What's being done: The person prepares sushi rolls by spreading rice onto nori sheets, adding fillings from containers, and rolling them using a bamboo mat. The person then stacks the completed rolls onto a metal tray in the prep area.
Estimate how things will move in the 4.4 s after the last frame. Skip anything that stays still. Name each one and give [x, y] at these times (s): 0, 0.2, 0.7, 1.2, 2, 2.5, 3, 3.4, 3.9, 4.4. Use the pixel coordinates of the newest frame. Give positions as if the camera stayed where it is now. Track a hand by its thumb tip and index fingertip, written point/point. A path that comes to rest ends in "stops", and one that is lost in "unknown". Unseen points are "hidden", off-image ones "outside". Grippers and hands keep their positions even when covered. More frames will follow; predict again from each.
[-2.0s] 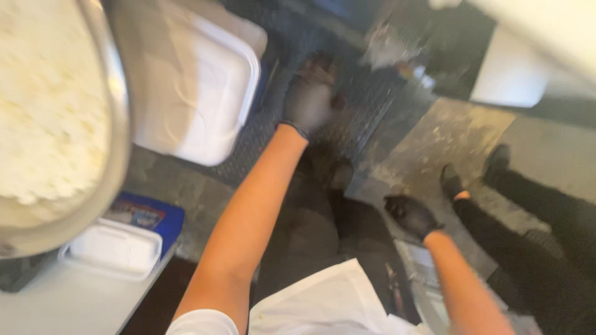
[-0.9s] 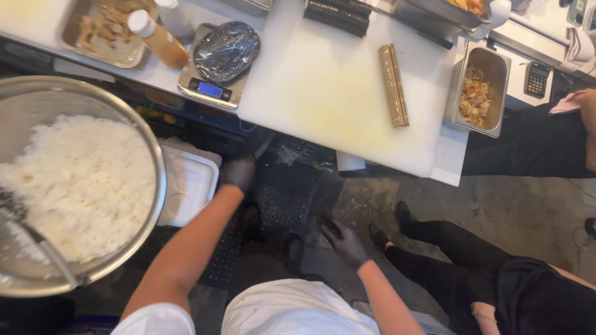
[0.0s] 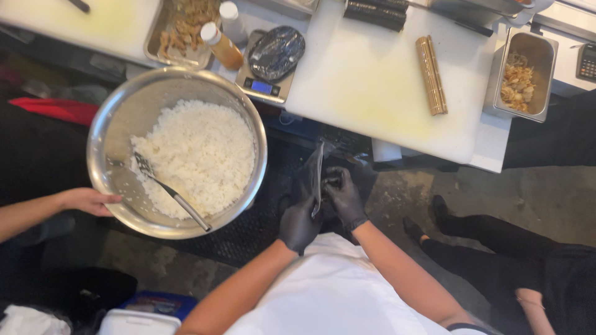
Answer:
clear plastic nori bag: [315, 177] [326, 174] [319, 177] [335, 154] [337, 131] [337, 132] [336, 135] [338, 136] [311, 171] [266, 224]
stack of nori sheets: hidden hidden hidden hidden hidden hidden hidden hidden [318, 167] [290, 233]
left hand: [318, 213]/[319, 198] [323, 213]/[326, 200] [324, 198]/[305, 183] [316, 172]/[335, 143] [334, 148]/[315, 127] [331, 147]/[315, 128] [329, 150]/[315, 131] [339, 160]/[330, 133] [327, 193]/[307, 155] [286, 238]/[262, 198]
right hand: [324, 186]/[327, 172] [327, 184]/[330, 172] [327, 192]/[324, 183] [360, 164]/[343, 150] [342, 146]/[351, 127] [342, 145]/[352, 122] [341, 147]/[350, 128] [345, 152]/[355, 151] [322, 178]/[326, 168] [287, 225]/[286, 206]

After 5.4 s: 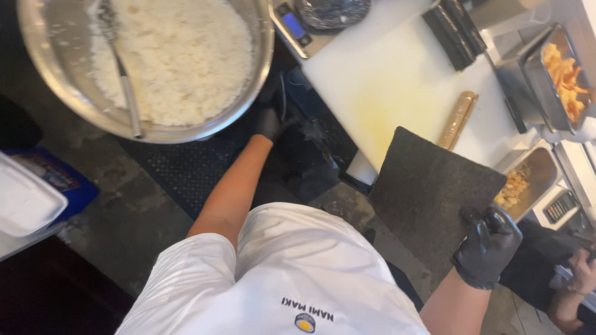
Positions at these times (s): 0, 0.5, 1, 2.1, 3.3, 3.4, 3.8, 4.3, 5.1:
stack of nori sheets: [433, 197] [401, 148] hidden [400, 73] [366, 45] [364, 45] outside outside outside
left hand: [294, 120]/[276, 124] [267, 58]/[252, 60] [278, 64]/[265, 59] [255, 218]/[260, 190] [308, 61]/[290, 21] [311, 58]/[296, 36] outside outside outside
right hand: [470, 216]/[474, 214] [428, 194]/[428, 192] unknown

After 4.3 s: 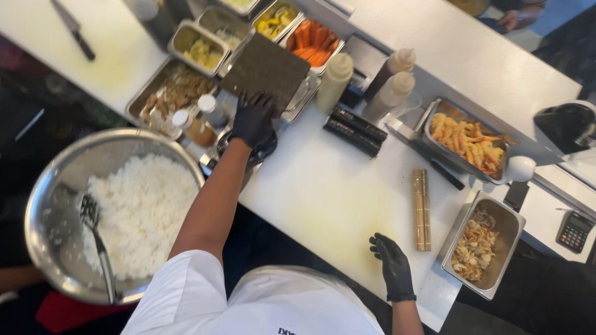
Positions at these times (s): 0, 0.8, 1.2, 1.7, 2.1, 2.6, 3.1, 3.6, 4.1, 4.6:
stack of nori sheets: [265, 74] [301, 91] stops
ball of white rice: hidden hidden hidden hidden [144, 203] [143, 221] [127, 234] [120, 238] [133, 231] [129, 234]
left hand: [267, 119]/[274, 105] [72, 296]/[55, 303] [43, 295]/[36, 298] [34, 295]/[28, 296] [42, 285]/[9, 293] [140, 208]/[152, 202] [141, 211]/[147, 205] [128, 213]/[143, 205] [136, 212]/[152, 205] [133, 211]/[145, 207]
right hand: [379, 242]/[375, 235] [197, 227]/[163, 198] [176, 197]/[176, 196] [172, 212]/[172, 210] [144, 215]/[136, 194] [105, 229]/[106, 219] [78, 258]/[68, 248] [76, 262]/[61, 250] [88, 246]/[83, 236] [86, 238]/[79, 233]

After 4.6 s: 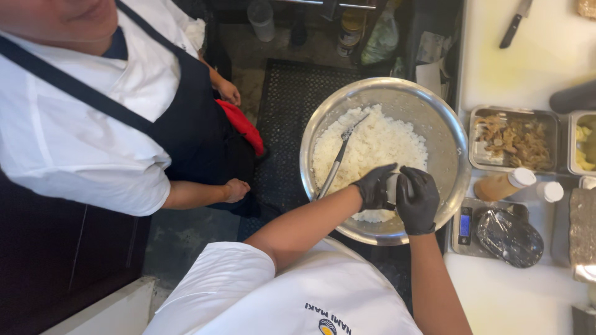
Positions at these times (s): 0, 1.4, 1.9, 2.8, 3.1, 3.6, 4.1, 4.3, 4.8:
ball of white rice: [395, 189] [385, 193] [543, 270] outside outside outside outside outside outside
left hand: [395, 167]/[406, 176] [404, 178]/[421, 183] [436, 206]/[446, 213] [417, 240]/[427, 249] [403, 228]/[412, 239] [455, 292]/[459, 299] outside outside outside
right hand: [402, 176]/[406, 169] [418, 215]/[443, 195] [588, 282]/[595, 274] outside outside outside outside outside outside

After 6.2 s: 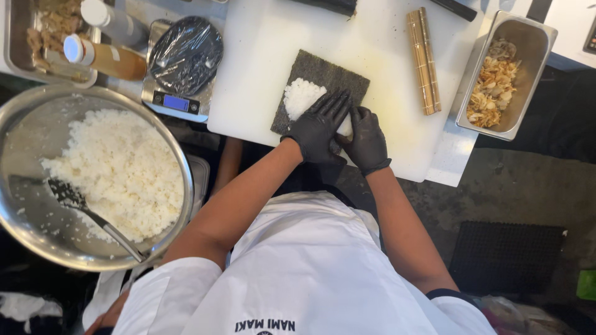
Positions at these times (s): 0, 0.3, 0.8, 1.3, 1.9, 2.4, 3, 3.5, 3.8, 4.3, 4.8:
single nori sheet: [319, 104] [319, 104] [319, 104] [319, 104] [319, 104] [319, 104] [319, 104] [256, 158] [259, 153] [228, 166] [228, 166]
ball of white rice: [317, 105] [314, 106] [316, 98] [287, 91] [287, 91] [287, 91] [287, 91] [257, 145] [271, 132] [270, 121] [276, 118]
small clump of rice: hidden hidden [360, 122] [389, 86] [360, 72] [155, 152] hidden hidden hidden hidden hidden
left hand: [338, 157]/[347, 100] [344, 167]/[346, 108] [353, 161]/[347, 102] [282, 157]/[258, 138] [276, 201]/[275, 174] [203, 270]/[195, 248] [199, 240]/[188, 220] [256, 163]/[251, 138] [254, 155]/[241, 131] [244, 162]/[241, 138] [270, 150]/[267, 126]
right hand: [337, 137]/[355, 103] [338, 138]/[350, 110] [356, 128]/[360, 112] [397, 71]/[383, 72] [350, 40]/[352, 48] [145, 160]/[146, 139] [261, 162]/[263, 151] [280, 163]/[276, 155] [272, 159]/[266, 146] [250, 167]/[245, 146] [278, 146]/[273, 126]

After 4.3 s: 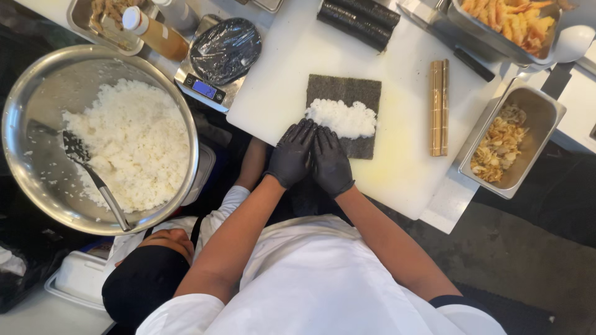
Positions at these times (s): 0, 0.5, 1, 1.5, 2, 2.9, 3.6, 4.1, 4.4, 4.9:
ball of white rice: [341, 119] [344, 119] [341, 125] [345, 126] [351, 138] [339, 146] [346, 149] [367, 149] [365, 148] [358, 155]
left hand: [308, 151]/[313, 126] [337, 144]/[339, 122] [350, 155]/[348, 144] [361, 173]/[358, 142] [339, 122]/[329, 94] [385, 143]/[338, 111] [397, 151]/[353, 126] [393, 145]/[351, 128] [418, 149]/[375, 125] [419, 155]/[379, 127]
right hand: [314, 156]/[316, 134] [344, 143]/[345, 123] [371, 144]/[369, 127] [368, 163]/[367, 145] [340, 126]/[342, 104] [346, 117]/[332, 107] [376, 125]/[358, 118] [379, 124]/[365, 124] [401, 124]/[375, 122] [403, 141]/[389, 128]

